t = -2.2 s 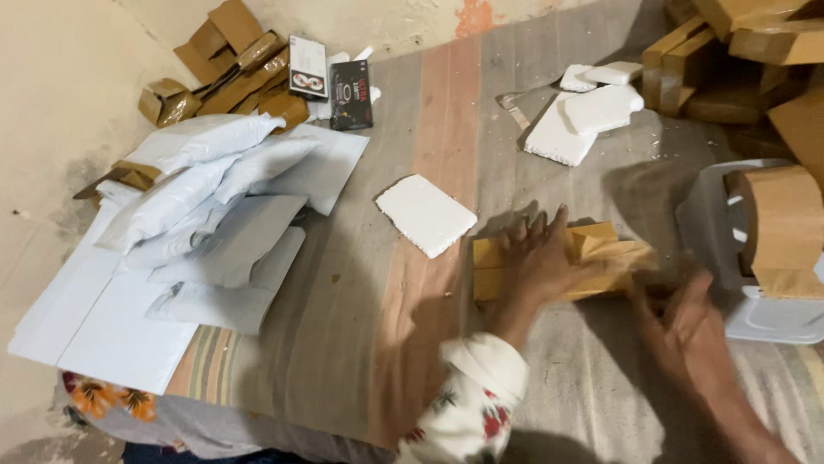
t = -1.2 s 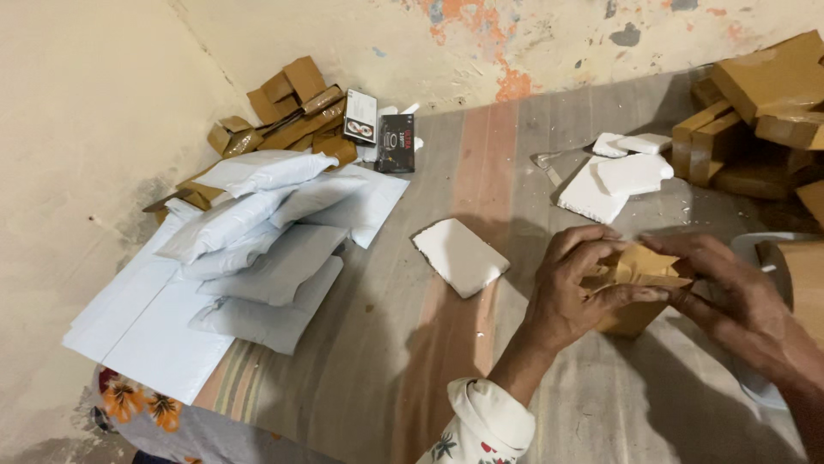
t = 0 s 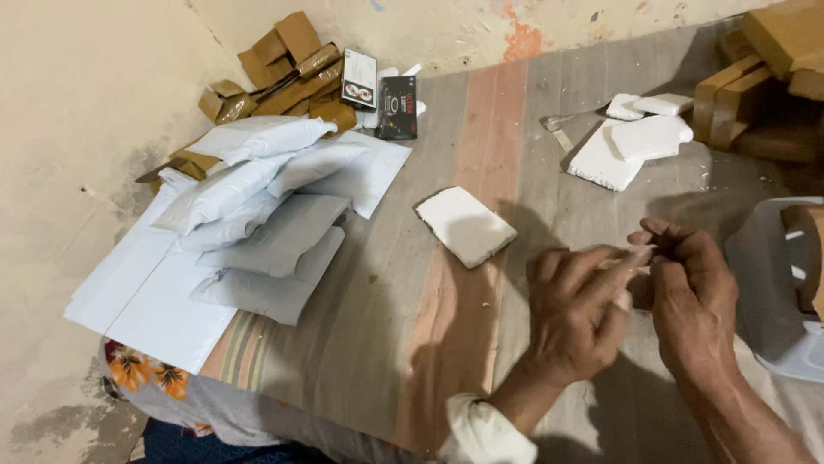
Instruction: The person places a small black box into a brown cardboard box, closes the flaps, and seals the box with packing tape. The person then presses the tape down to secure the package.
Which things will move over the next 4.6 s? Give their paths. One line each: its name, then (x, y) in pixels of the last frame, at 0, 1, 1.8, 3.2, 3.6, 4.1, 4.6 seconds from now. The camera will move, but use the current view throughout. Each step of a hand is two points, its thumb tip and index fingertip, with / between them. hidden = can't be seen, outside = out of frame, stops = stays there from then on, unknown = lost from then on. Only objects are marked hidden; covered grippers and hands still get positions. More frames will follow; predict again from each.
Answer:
flat brown cardboard box: (633, 286) (619, 290) (617, 288) (620, 315) (614, 306) (608, 296) (618, 302)
left hand: (624, 293)/(639, 244) (587, 261)/(542, 237) (598, 253)/(560, 249) (596, 281)/(552, 278) (591, 267)/(559, 263) (590, 274)/(572, 259) (569, 270)/(563, 259)
right hand: (669, 259)/(651, 233) (689, 262)/(701, 265) (612, 278)/(679, 254) (624, 324)/(648, 291) (607, 320)/(663, 278) (608, 276)/(650, 262) (585, 279)/(593, 263)

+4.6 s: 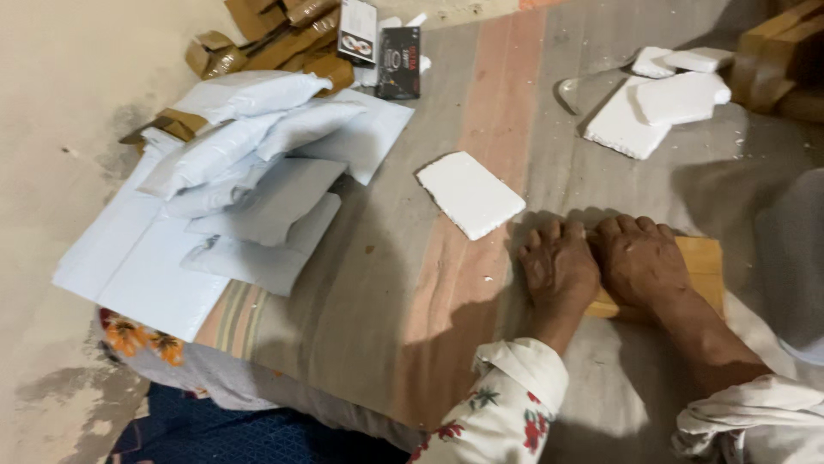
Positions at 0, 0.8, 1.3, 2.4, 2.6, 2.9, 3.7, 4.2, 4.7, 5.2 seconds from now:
flat brown cardboard box: (635, 276) (635, 274) (632, 275) (624, 270) (619, 269) (635, 284) (622, 289) (640, 273) (632, 272) (627, 271)
left hand: (583, 241)/(577, 228) (595, 238)/(582, 228) (605, 324)/(591, 250) (571, 258)/(551, 223) (575, 247)/(557, 221) (575, 252)/(575, 231) (589, 312)/(575, 249) (589, 249)/(568, 220) (557, 218)/(549, 231) (564, 251)/(539, 225)
right hand: (600, 250)/(609, 233) (605, 316)/(663, 260) (650, 329)/(678, 269) (692, 256)/(736, 227) (641, 264)/(673, 221) (586, 296)/(605, 236) (572, 328)/(591, 247) (618, 253)/(633, 238) (629, 227)/(654, 232) (624, 283)/(662, 245)

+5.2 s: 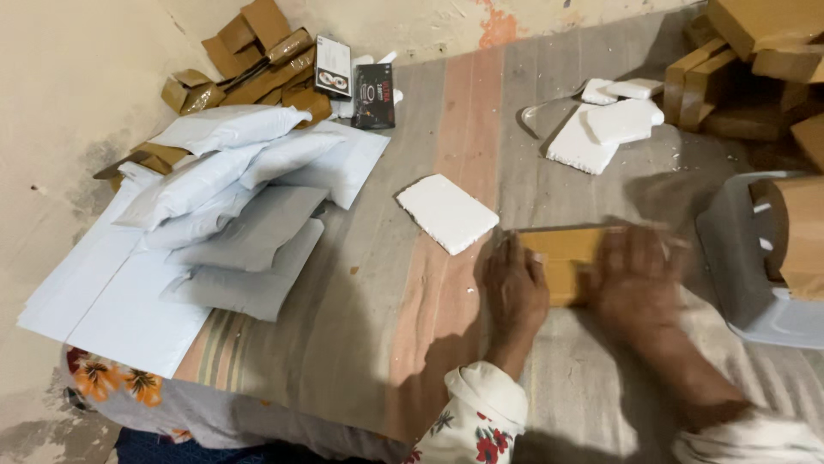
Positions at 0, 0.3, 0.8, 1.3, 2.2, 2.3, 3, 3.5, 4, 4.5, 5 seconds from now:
left hand: (534, 250)/(510, 229) (506, 241)/(513, 244) (507, 249)/(506, 223) (509, 246)/(513, 227) (520, 241)/(516, 231) (528, 240)/(518, 228) (562, 266)/(551, 246) (550, 255)/(537, 235) (537, 251)/(531, 233) stops
right hand: (587, 277)/(614, 242) (518, 257)/(523, 218) (562, 294)/(592, 241) (602, 316)/(628, 264) (598, 240)/(618, 212) (598, 262)/(611, 225) (627, 262)/(648, 236) (621, 257)/(643, 230) (643, 250)/(647, 226) stops

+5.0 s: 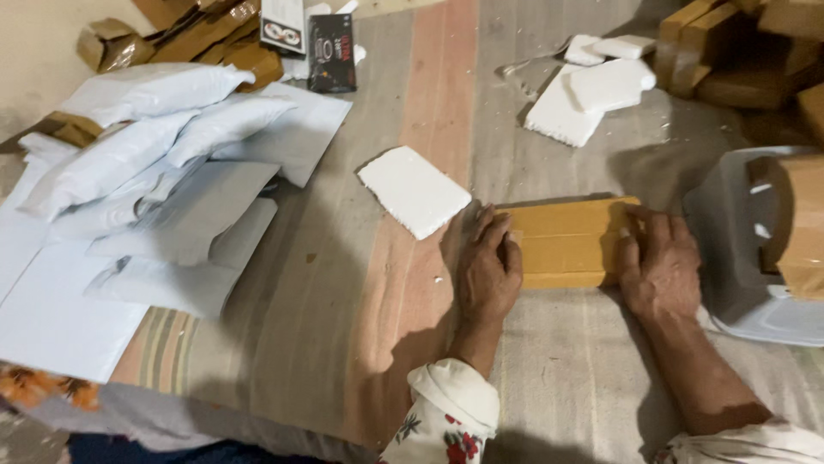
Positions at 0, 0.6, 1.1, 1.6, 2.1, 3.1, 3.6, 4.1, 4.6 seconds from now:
right hand: (625, 235)/(633, 208) (622, 230)/(632, 206) (621, 232)/(633, 208) (621, 233)/(633, 210) (616, 238)/(635, 215) stops

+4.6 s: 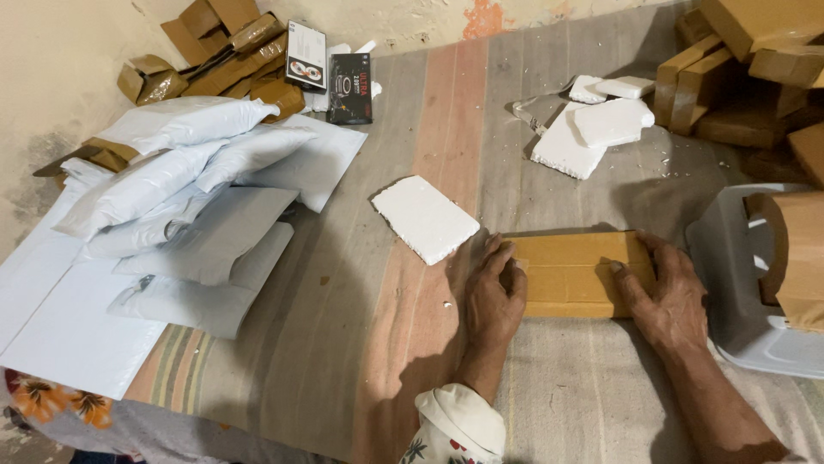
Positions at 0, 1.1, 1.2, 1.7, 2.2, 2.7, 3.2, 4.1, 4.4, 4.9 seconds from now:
left hand: (511, 267)/(506, 247) (513, 268)/(507, 247) (513, 267)/(507, 247) (513, 267)/(506, 248) (513, 268)/(508, 248) (520, 265)/(514, 243) (545, 253)/(529, 226) (463, 252)/(499, 229) (468, 256)/(506, 238) (493, 251)/(510, 245)
right hand: (618, 270)/(644, 237) (619, 271)/(645, 235) (620, 272)/(646, 236) (621, 271)/(647, 238) (620, 271)/(647, 237) (629, 279)/(643, 248) (564, 261)/(577, 222) (588, 350)/(608, 295) (527, 340)/(524, 283) (546, 326)/(581, 237)

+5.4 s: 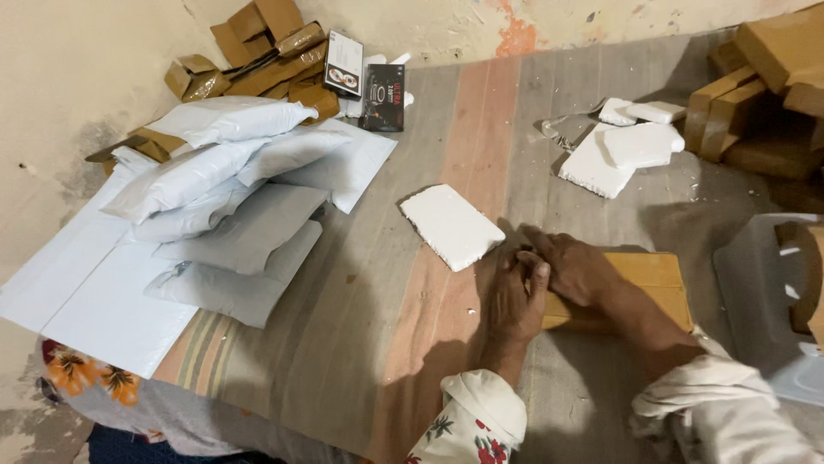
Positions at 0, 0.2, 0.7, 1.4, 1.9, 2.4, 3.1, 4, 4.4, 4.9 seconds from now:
flat brown cardboard box: (608, 290) (608, 298) (604, 290) (601, 287) (593, 289) (598, 289) (604, 288) (601, 288) (598, 289) (596, 314)
left hand: (548, 261)/(544, 260) (547, 262)/(545, 253) (546, 258)/(547, 253) (605, 272)/(566, 246) (647, 269)/(610, 244) (631, 289)/(605, 246) (592, 258)/(564, 250) (601, 257)/(565, 251) (592, 258)/(565, 256) (597, 277)/(570, 268)
right hand: (529, 264)/(521, 226) (580, 263)/(586, 224) (608, 314)/(654, 239) (658, 283)/(679, 229) (655, 284)/(690, 235) (649, 289)/(686, 237) (644, 292)/(677, 240) (612, 265)/(641, 235) (616, 269)/(636, 234) (608, 295)/(648, 256)

